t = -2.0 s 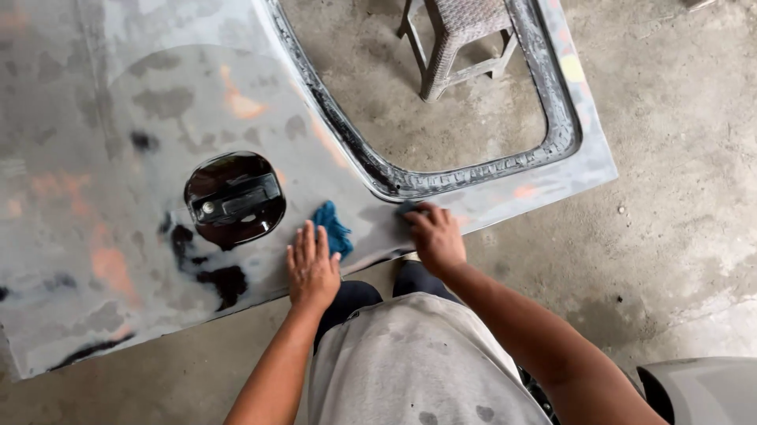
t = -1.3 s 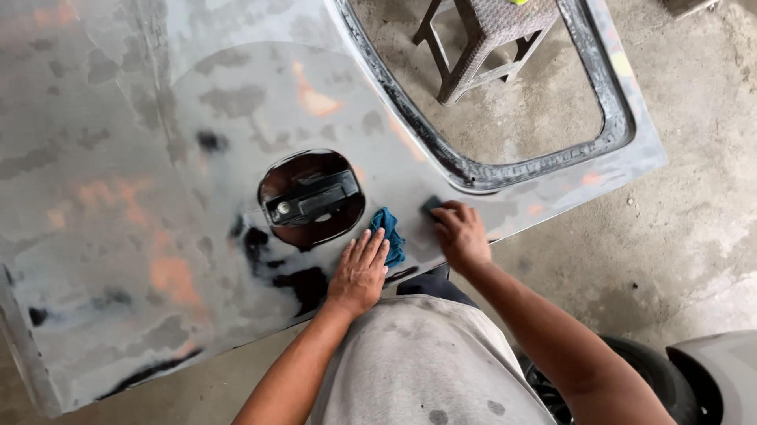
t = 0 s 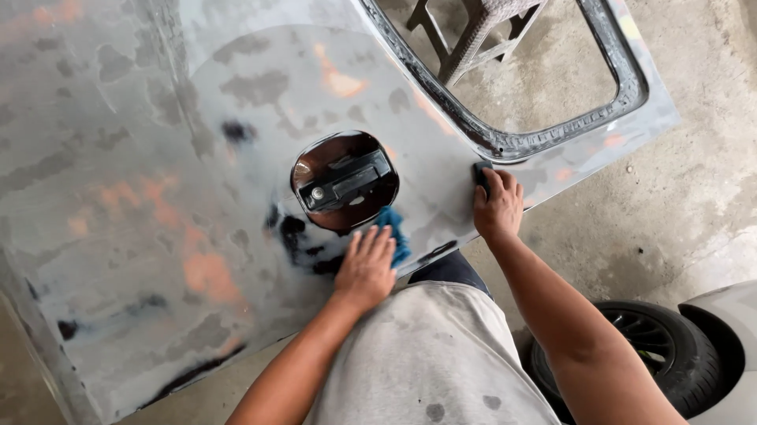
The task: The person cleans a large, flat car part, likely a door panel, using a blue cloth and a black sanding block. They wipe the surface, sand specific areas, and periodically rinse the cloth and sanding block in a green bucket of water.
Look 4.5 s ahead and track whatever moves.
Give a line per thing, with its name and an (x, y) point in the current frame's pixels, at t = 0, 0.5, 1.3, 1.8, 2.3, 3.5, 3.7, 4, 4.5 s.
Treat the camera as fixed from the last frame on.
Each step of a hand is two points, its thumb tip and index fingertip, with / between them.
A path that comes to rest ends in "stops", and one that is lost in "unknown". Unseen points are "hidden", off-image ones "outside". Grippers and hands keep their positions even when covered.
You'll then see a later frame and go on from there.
blue cloth: (390, 234) (337, 253) (412, 185) (495, 181) (370, 230) (339, 270) (375, 261) (458, 222) (619, 139)
black sanding block: (481, 177) (431, 155) (519, 178) (575, 159) (569, 158) (407, 260) (514, 198) (555, 182) (691, 148)
left hand: (393, 269)/(390, 238) (351, 281)/(339, 254) (442, 217)/(426, 179) (518, 224)/(512, 184) (411, 242)/(371, 218) (369, 305)/(344, 267) (403, 300)/(384, 258) (478, 267)/(469, 223) (639, 186)/(644, 140)
right hand: (479, 190)/(485, 171) (437, 161)/(434, 156) (525, 197)/(521, 176) (581, 175)/(577, 156) (566, 172)/(569, 152) (428, 277)/(402, 260) (519, 215)/(513, 195) (557, 202)/(559, 181) (688, 160)/(691, 144)

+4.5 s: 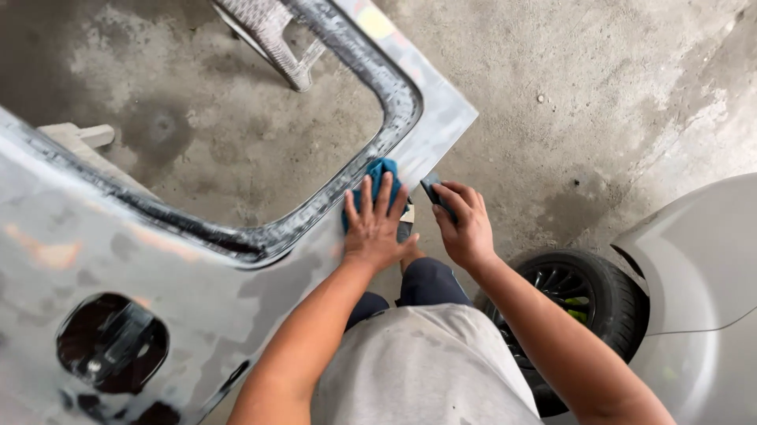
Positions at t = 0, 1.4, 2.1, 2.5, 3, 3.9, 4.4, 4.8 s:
blue cloth: (376, 189) (241, 292) (172, 376) (170, 372) (167, 383) (18, 399) outside outside
black sanding block: (435, 192) (338, 223) (234, 322) (331, 217) (212, 323) (146, 406) (136, 422) (134, 421)
left hand: (416, 234)/(402, 181) (287, 316)/(253, 284) (223, 379)/(187, 353) (226, 374)/(189, 350) (225, 376)/(184, 359) (94, 391)/(58, 364) outside outside
right hand: (435, 209)/(435, 187) (353, 233)/(338, 223) (257, 332)/(234, 321) (340, 232)/(328, 214) (233, 329)/(211, 323) (165, 417)/(144, 405) outside/(139, 421) outside/(135, 421)

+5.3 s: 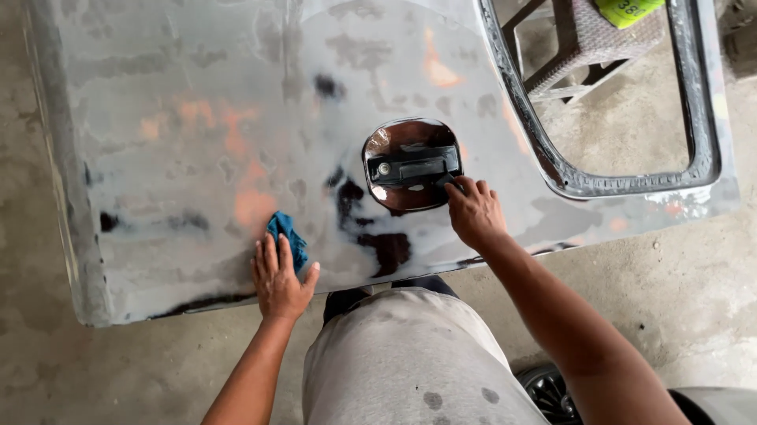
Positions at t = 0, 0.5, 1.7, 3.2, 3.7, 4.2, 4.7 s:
blue cloth: (285, 240) (345, 231) (317, 240) (251, 257) (251, 257) (257, 255) (265, 154)
black sanding block: (448, 183) (404, 191) (389, 215) (222, 263) (210, 267) (204, 276) (191, 250)
left hand: (316, 262)/(279, 235) (371, 258)/(340, 223) (335, 274)/(321, 237) (226, 269)/(235, 268) (209, 289)/(191, 278) (209, 290)/(200, 277) (200, 262)/(188, 251)
right hand: (453, 201)/(447, 182) (414, 212)/(404, 198) (390, 229)/(389, 207) (214, 290)/(219, 252) (229, 260)/(238, 258) (255, 288)/(244, 259) (250, 200)/(253, 155)

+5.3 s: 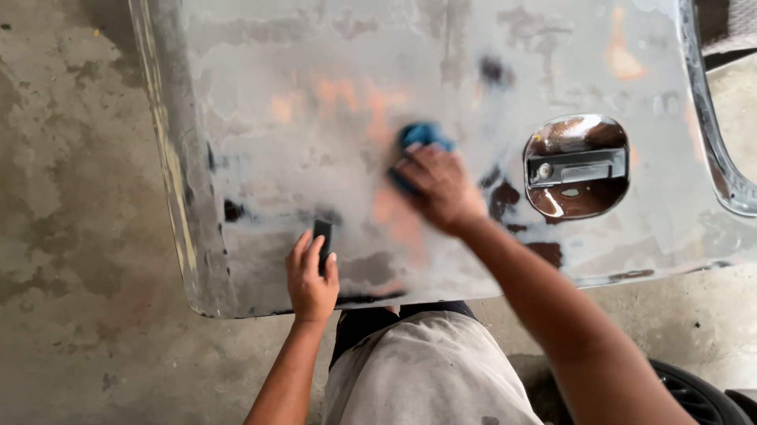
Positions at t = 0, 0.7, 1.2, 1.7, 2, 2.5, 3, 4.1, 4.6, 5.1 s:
blue cloth: (418, 152) (509, 154) stops
black sanding block: (322, 241) (382, 126) (398, 131) (450, 179) (390, 131) (403, 135) (433, 157) (358, 145) (373, 129) (320, 147)
left hand: (332, 254)/(321, 236) (384, 149)/(384, 129) (400, 163)/(400, 137) (437, 203)/(446, 188) (398, 162)/(402, 141) (408, 164)/(411, 143) (425, 180)/(430, 164) (354, 172)/(355, 150) (381, 158)/(376, 136) (332, 171)/(324, 152)
right hand: (410, 198)/(403, 163) (483, 188)/(495, 149) stops

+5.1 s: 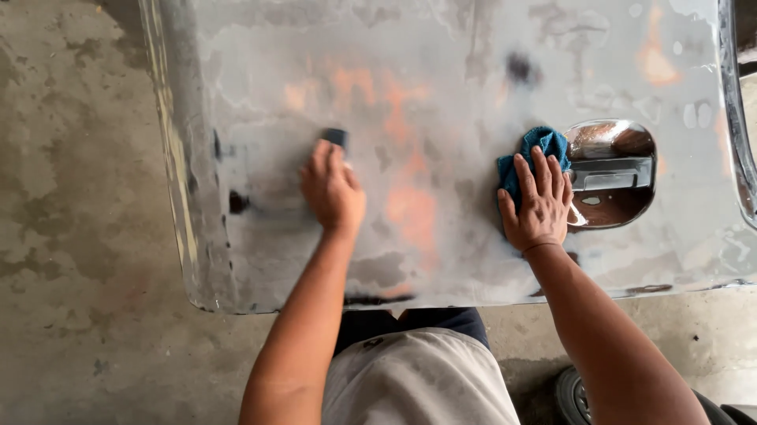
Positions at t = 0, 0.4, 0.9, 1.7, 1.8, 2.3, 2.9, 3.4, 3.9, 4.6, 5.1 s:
blue cloth: (532, 162) (532, 162) (530, 164) (528, 163) (532, 163) (534, 164) (536, 158) (537, 160) (535, 167) (452, 111) (488, 188)
black sanding block: (334, 142) (297, 143) (307, 173) (347, 247) (309, 242) (409, 212) (491, 223) (483, 195) (429, 156) (343, 247) (347, 268)
left hand: (345, 167)/(337, 147) (311, 163)/(300, 149) (329, 198)/(321, 177) (345, 270)/(348, 254) (316, 259)/(310, 245) (406, 242)/(409, 223) (460, 225)/(475, 212) (471, 211)/(482, 201) (425, 191)/(419, 159) (351, 265)/(342, 247) (357, 281)/(345, 265)
right hand: (502, 194)/(518, 155) (501, 195)/(518, 157) (499, 194)/(516, 155) (502, 195)/(519, 157) (499, 196)/(517, 158) (505, 197)/(522, 158) (505, 193)/(522, 156) (512, 193)/(520, 157) (514, 198)/(543, 155) (433, 158)/(440, 104) (485, 226)/(476, 189)

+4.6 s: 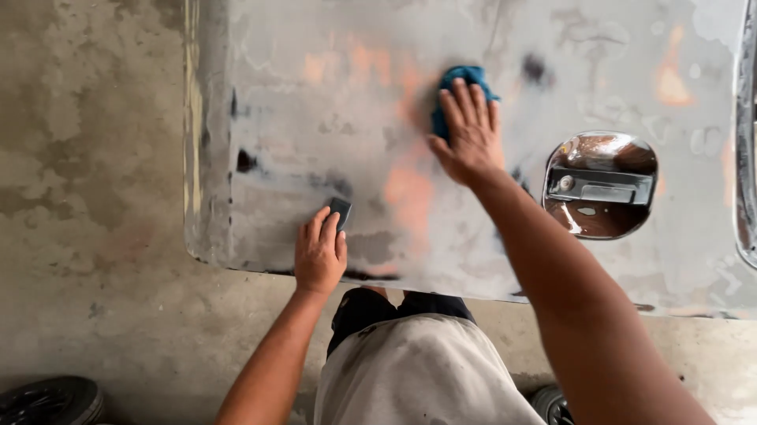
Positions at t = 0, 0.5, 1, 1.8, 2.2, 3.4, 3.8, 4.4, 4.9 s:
blue cloth: (461, 98) (485, 179) (429, 198) (308, 229) (195, 221) (181, 93) outside outside outside
black sanding block: (337, 215) (339, 237) (341, 254) (137, 318) (108, 282) (14, 28) outside outside outside
left hand: (342, 234)/(337, 215) (346, 251)/(337, 233) (345, 271)/(339, 251) (144, 326)/(134, 312) (109, 295)/(104, 280) (7, 26)/(25, 22) outside outside outside
right hand: (437, 143)/(451, 90) (477, 216)/(474, 179) (416, 231)/(417, 197) (283, 246)/(300, 215) (185, 252)/(183, 221) (169, 113)/(172, 86) (144, 18)/outside outside outside

